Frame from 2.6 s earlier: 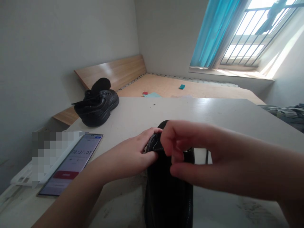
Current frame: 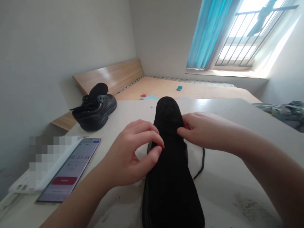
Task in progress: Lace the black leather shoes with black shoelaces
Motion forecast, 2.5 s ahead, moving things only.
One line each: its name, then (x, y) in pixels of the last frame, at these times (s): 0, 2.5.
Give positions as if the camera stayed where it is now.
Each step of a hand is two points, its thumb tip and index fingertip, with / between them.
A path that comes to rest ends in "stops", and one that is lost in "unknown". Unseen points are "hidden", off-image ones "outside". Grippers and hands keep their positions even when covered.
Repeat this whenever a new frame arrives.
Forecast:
black shoelace: (203, 161) (168, 153)
left hand: (157, 145)/(161, 151) (152, 139)/(163, 147)
right hand: (181, 130)/(190, 138) (176, 152)/(166, 153)

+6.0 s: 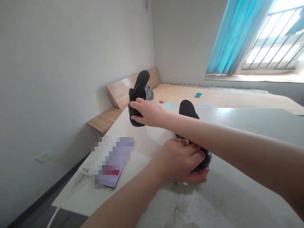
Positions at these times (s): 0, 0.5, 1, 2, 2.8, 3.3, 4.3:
black leather shoe: (141, 104) (130, 113) (130, 116) stops
black leather shoe: (197, 149) (196, 152) (199, 143) (241, 185) stops
black insole: (142, 82) (133, 99) (135, 97) stops
black insole: (189, 111) (190, 109) (197, 125) (219, 144) (198, 132) (201, 124) (263, 171)
black shoelace: hidden hidden hidden (290, 138) (246, 151) (264, 140) (264, 140)
left hand: (208, 168)/(197, 160) (203, 165)/(201, 154) (214, 171)/(196, 166) (206, 152)/(206, 144) (172, 127)/(184, 115) (182, 132)/(193, 119) (208, 147)/(206, 138)
right hand: (134, 116)/(134, 110) (119, 122)/(119, 116) (165, 111)/(162, 109) (261, 122)/(268, 137) (242, 137)/(234, 131) (234, 134)/(220, 128) unknown

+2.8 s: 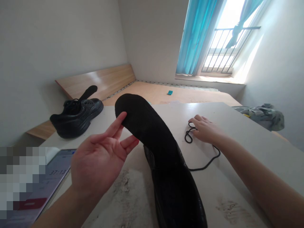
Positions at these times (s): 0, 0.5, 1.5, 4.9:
black leather shoe: (175, 187) (175, 187) (175, 187) (185, 206)
black insole: (150, 130) (149, 121) (190, 167) (202, 188)
black shoelace: (197, 141) (197, 132) stops
left hand: (107, 129)/(125, 113) (116, 134)/(136, 117) (141, 150)/(147, 138) (166, 144)/(159, 158)
right hand: (194, 129)/(189, 124) (176, 128)/(167, 123) unknown

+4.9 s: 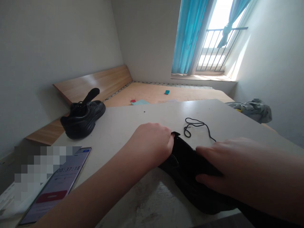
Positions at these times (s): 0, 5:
left hand: (171, 135)/(165, 147) (173, 148)/(170, 152)

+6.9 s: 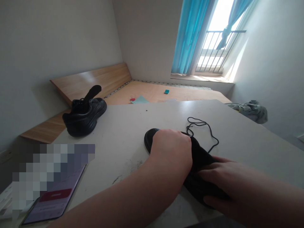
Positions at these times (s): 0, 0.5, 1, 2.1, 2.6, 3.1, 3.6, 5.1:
black leather shoe: (195, 171) (195, 168) (193, 168) (179, 164) (179, 159) (177, 171) stops
black shoelace: (201, 128) (201, 128) (201, 128) (201, 127) (190, 128) (168, 122) (165, 126) (174, 125)
left hand: (180, 147)/(178, 151) (180, 152)/(179, 153) (182, 149)/(179, 150) (176, 156)/(175, 147) (179, 177)/(181, 182) (168, 111)/(160, 125) (163, 120)/(158, 129) (174, 110)/(178, 108)
right hand: (210, 197)/(204, 196) (214, 201)/(213, 202) unknown

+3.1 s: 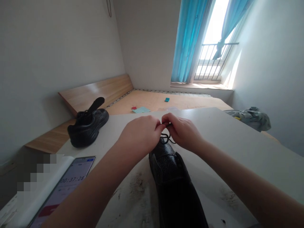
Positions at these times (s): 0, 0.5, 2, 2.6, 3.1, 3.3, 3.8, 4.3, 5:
black shoelace: (166, 133) (163, 137) (172, 135) (180, 132) (176, 121) (190, 132) (173, 133) (173, 135) (174, 141)
left hand: (164, 124)/(158, 136) (160, 131)/(156, 140) (171, 121)/(175, 120) (180, 136)/(182, 138) (143, 124)/(145, 129) (142, 124)/(144, 128) (172, 122)/(173, 122) (159, 111)/(159, 115) (145, 162)/(144, 172)
right hand: (167, 124)/(164, 124) (168, 131)/(163, 130) (171, 121)/(164, 123) (187, 105)/(188, 113) (214, 98)/(213, 106) (200, 103)/(201, 108) (171, 121)/(170, 127) (176, 115)/(174, 119) (183, 158)/(189, 161)

